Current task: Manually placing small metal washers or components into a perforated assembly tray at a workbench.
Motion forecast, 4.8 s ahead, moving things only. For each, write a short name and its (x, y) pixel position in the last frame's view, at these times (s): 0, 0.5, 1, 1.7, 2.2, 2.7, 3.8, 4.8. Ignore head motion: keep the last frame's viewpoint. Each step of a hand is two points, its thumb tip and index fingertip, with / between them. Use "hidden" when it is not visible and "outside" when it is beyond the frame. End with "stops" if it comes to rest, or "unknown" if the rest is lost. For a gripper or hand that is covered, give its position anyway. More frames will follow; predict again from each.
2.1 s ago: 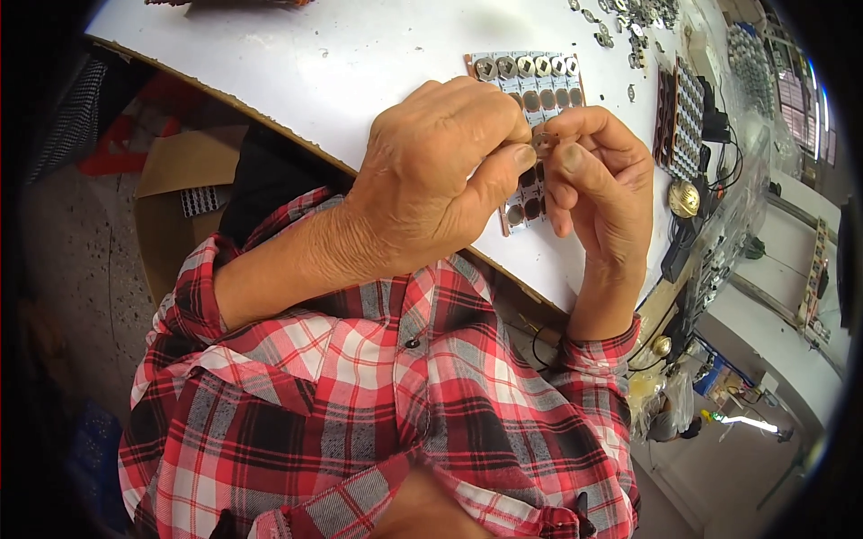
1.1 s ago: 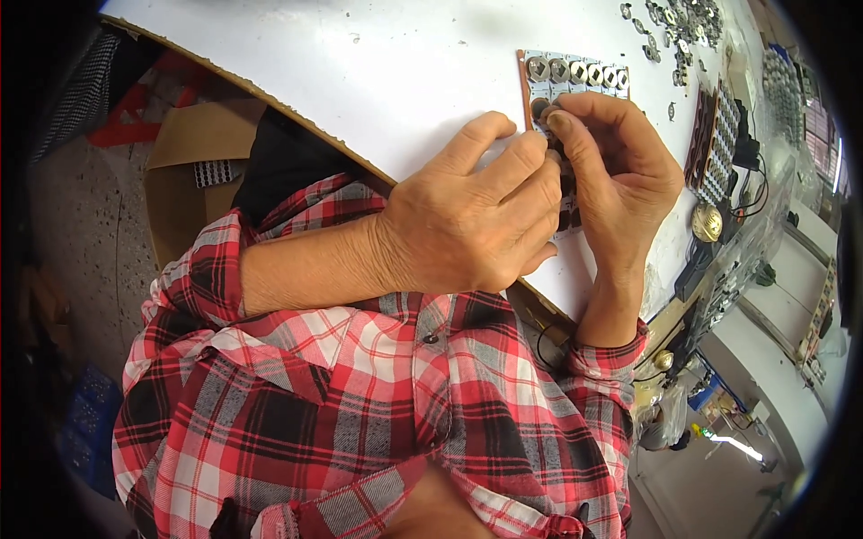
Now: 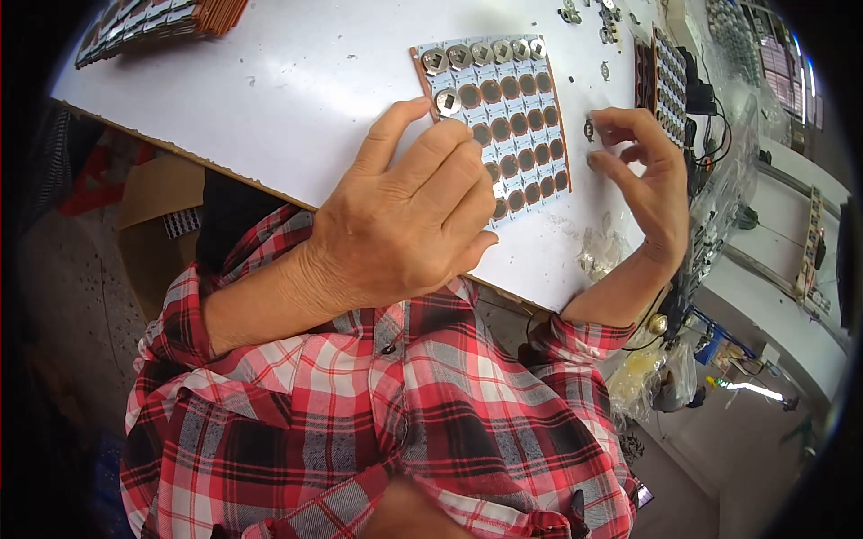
small metal contact clip: (589, 129) (580, 130) (498, 106) (487, 100) (483, 103) (474, 100) (474, 100) hidden
small metal contact clip: (604, 70) (604, 70) (604, 70) (604, 70) (604, 70) (570, 17) (574, 71) (559, 104)
right hand: (602, 140)/(601, 118) (584, 131)/(586, 127) (522, 103)/(508, 98) (503, 103)/(502, 76) (498, 107)/(502, 80) (577, 26)/(578, 15) (588, 72)/(595, 57) (583, 94)/(560, 63)

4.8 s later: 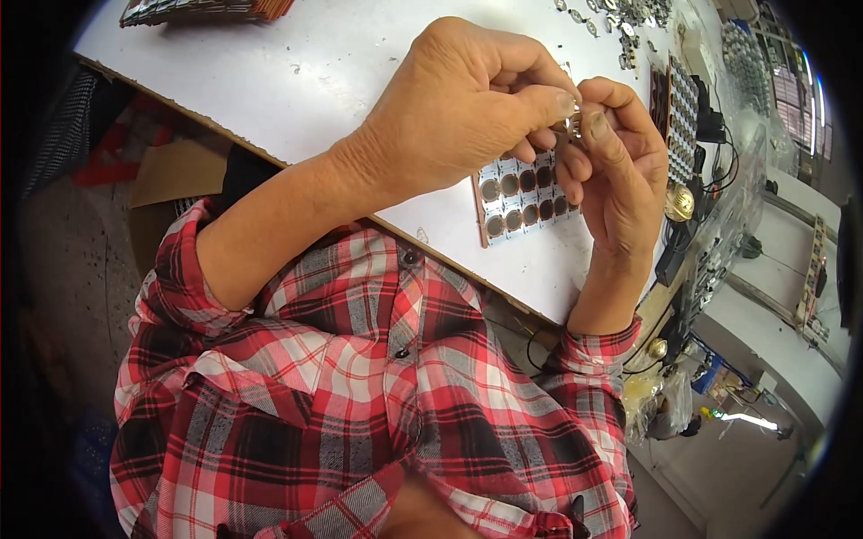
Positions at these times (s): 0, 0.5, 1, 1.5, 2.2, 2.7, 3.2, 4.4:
small metal contact clip: (573, 123) (552, 107) (552, 116) (548, 110) (554, 124) (546, 128) (562, 105) (544, 114)
left hand: (563, 103)/(570, 105) (532, 101)/(549, 95) (549, 132)/(573, 104) (541, 119)/(558, 84) (535, 117)/(557, 93) (528, 119)/(535, 103) (533, 124)/(559, 93) (511, 157)/(533, 154)
right hand: (596, 111)/(576, 82) (560, 126)/(565, 89) (577, 128)/(560, 104) (577, 126)/(564, 102) (588, 134)/(578, 117) (552, 141)/(571, 115) (554, 141)/(576, 106) (558, 115)/(548, 103)

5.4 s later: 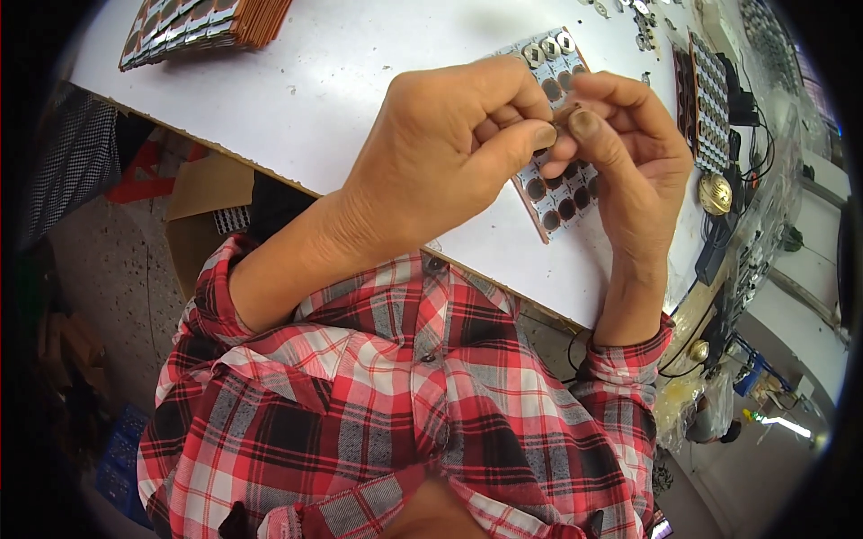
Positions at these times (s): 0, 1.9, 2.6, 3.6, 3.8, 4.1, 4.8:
small metal contact clip: (561, 117) hidden (528, 127) (568, 88) (563, 93) stops
left hand: (533, 140)/(534, 127) (520, 196)/(539, 173) (505, 124)/(520, 83) (521, 253)/(549, 201) (516, 257)/(536, 209) (520, 251)/(545, 199) (525, 243)/(556, 179)
right hand: (586, 112)/(576, 84) (564, 105)/(561, 83) (556, 123)/(545, 105) (581, 95)/(578, 77) (574, 96)/(573, 81) (571, 97)/(571, 85) (648, 90)/(648, 71)

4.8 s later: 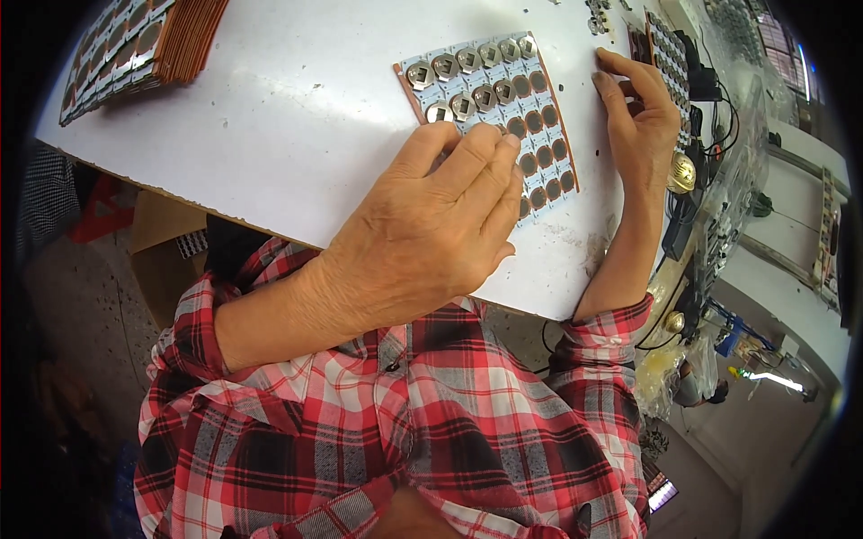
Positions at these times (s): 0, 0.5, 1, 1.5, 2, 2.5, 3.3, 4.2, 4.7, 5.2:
circuit board panel with round pads: (496, 129) (496, 129) (496, 129) (496, 129) (496, 129) (496, 129) (496, 129) (496, 129) (496, 129) (479, 119)
small metal contact clip: (597, 62) (537, 77) (524, 87) (521, 86) (506, 68) stops
small metal contact clip: hidden hidden hidden hidden (586, 44) (591, 59) (540, 85) (532, 80) (525, 65) (525, 65)
small metal contact clip: hidden hidden hidden hidden hidden (557, 52) hidden hidden hidden (586, 62)
left hand: (483, 242)/(508, 176) (484, 237)/(511, 172) (483, 239)/(507, 174) (488, 241)/(508, 177) (488, 237)/(505, 171) (484, 236)/(503, 172) (477, 233)/(499, 171) (478, 232)/(499, 174) (482, 230)/(504, 167) (487, 247)/(505, 198)
right hand: (603, 73)/(602, 53) (547, 85)/(542, 60) (537, 92)/(536, 71) (532, 100)/(524, 79) (599, 50)/(595, 39) (600, 61)/(591, 51) (552, 85)/(544, 68) (540, 84)/(533, 72) (577, 81)/(574, 61) (596, 72)/(590, 50)

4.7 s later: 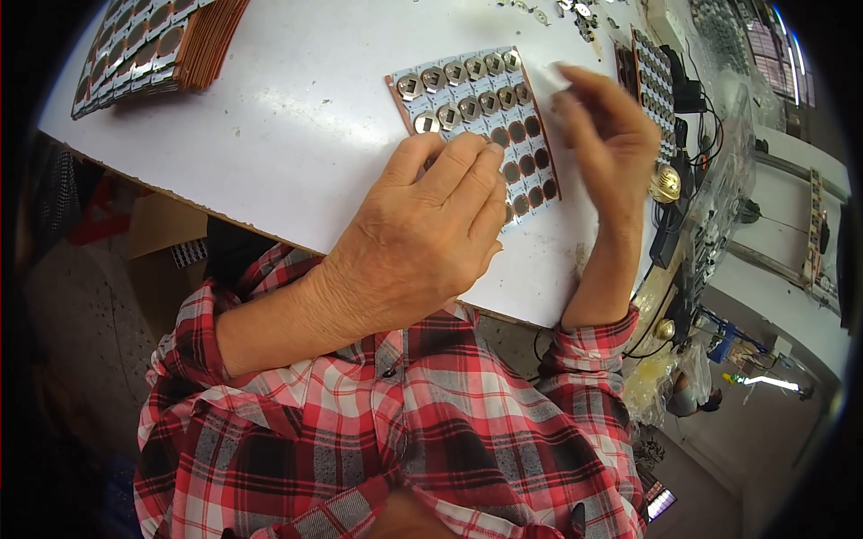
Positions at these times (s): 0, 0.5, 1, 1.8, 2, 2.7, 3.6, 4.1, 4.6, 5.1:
small metal contact clip: hidden (574, 80) (573, 74) (478, 151) (467, 150) (444, 158) (427, 159) hidden hidden hidden
bunch of metal contact clips: hidden hidden hidden hidden hidden hidden outside outside outside (565, 61)
left hand: (474, 243)/(496, 182) (480, 259)/(496, 212) (461, 258)/(468, 236) (458, 249)/(461, 235) (458, 253)/(460, 240) (462, 259)/(460, 246) (454, 253)/(461, 239) outside (566, 22)/outside (566, 41)/(571, 40)
right hand: (565, 99)/(563, 80) (584, 89)/(578, 68) (585, 80)/(581, 66) (492, 138)/(480, 124) (477, 147)/(472, 126) (459, 152)/(462, 138) (450, 154)/(446, 143) (427, 161)/(428, 147) (422, 166)/(424, 153) (421, 158)/(424, 142)

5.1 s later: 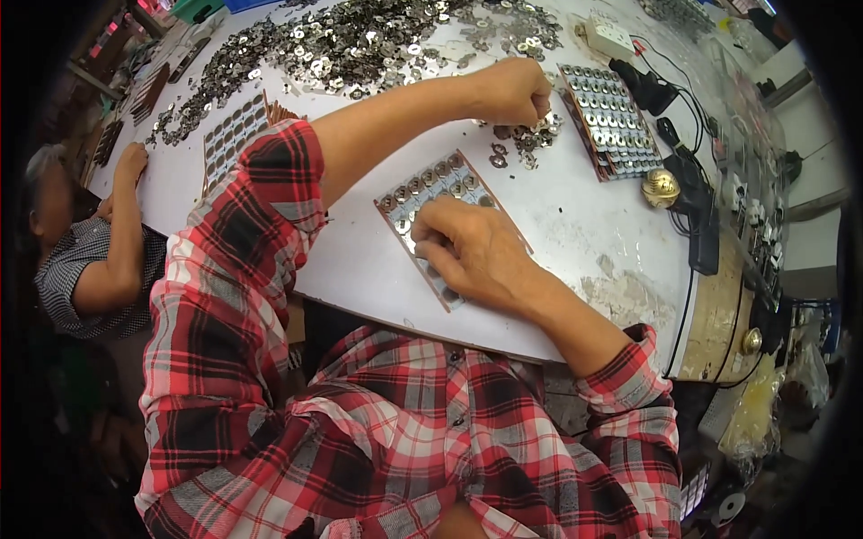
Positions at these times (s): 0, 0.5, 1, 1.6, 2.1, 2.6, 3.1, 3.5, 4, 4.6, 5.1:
small metal contact clip: hidden hidden (548, 161) (514, 202) (451, 226) (442, 244) (439, 238) stops
small metal contact clip: hidden hidden hidden hidden (476, 158) (476, 158) (476, 158) (476, 158) (507, 144) (517, 166) (526, 180)
left hand: (524, 115)/(530, 111) (481, 136)/(495, 120) (483, 174)/(497, 155) (434, 283)/(425, 264) (466, 311)/(462, 286) (467, 313)/(461, 290) (466, 314)/(460, 289) (459, 313)/(456, 290) (463, 308)/(461, 283) stops
right hand: (431, 245)/(428, 234) (552, 149)/(541, 131) (555, 166)/(553, 158) (523, 203)/(517, 189) (459, 223)/(453, 208) (457, 236)/(451, 228) (459, 233)/(451, 225) (467, 221)/(455, 210) (533, 146)/(516, 138) (519, 158)/(519, 153) (530, 165)/(529, 155)

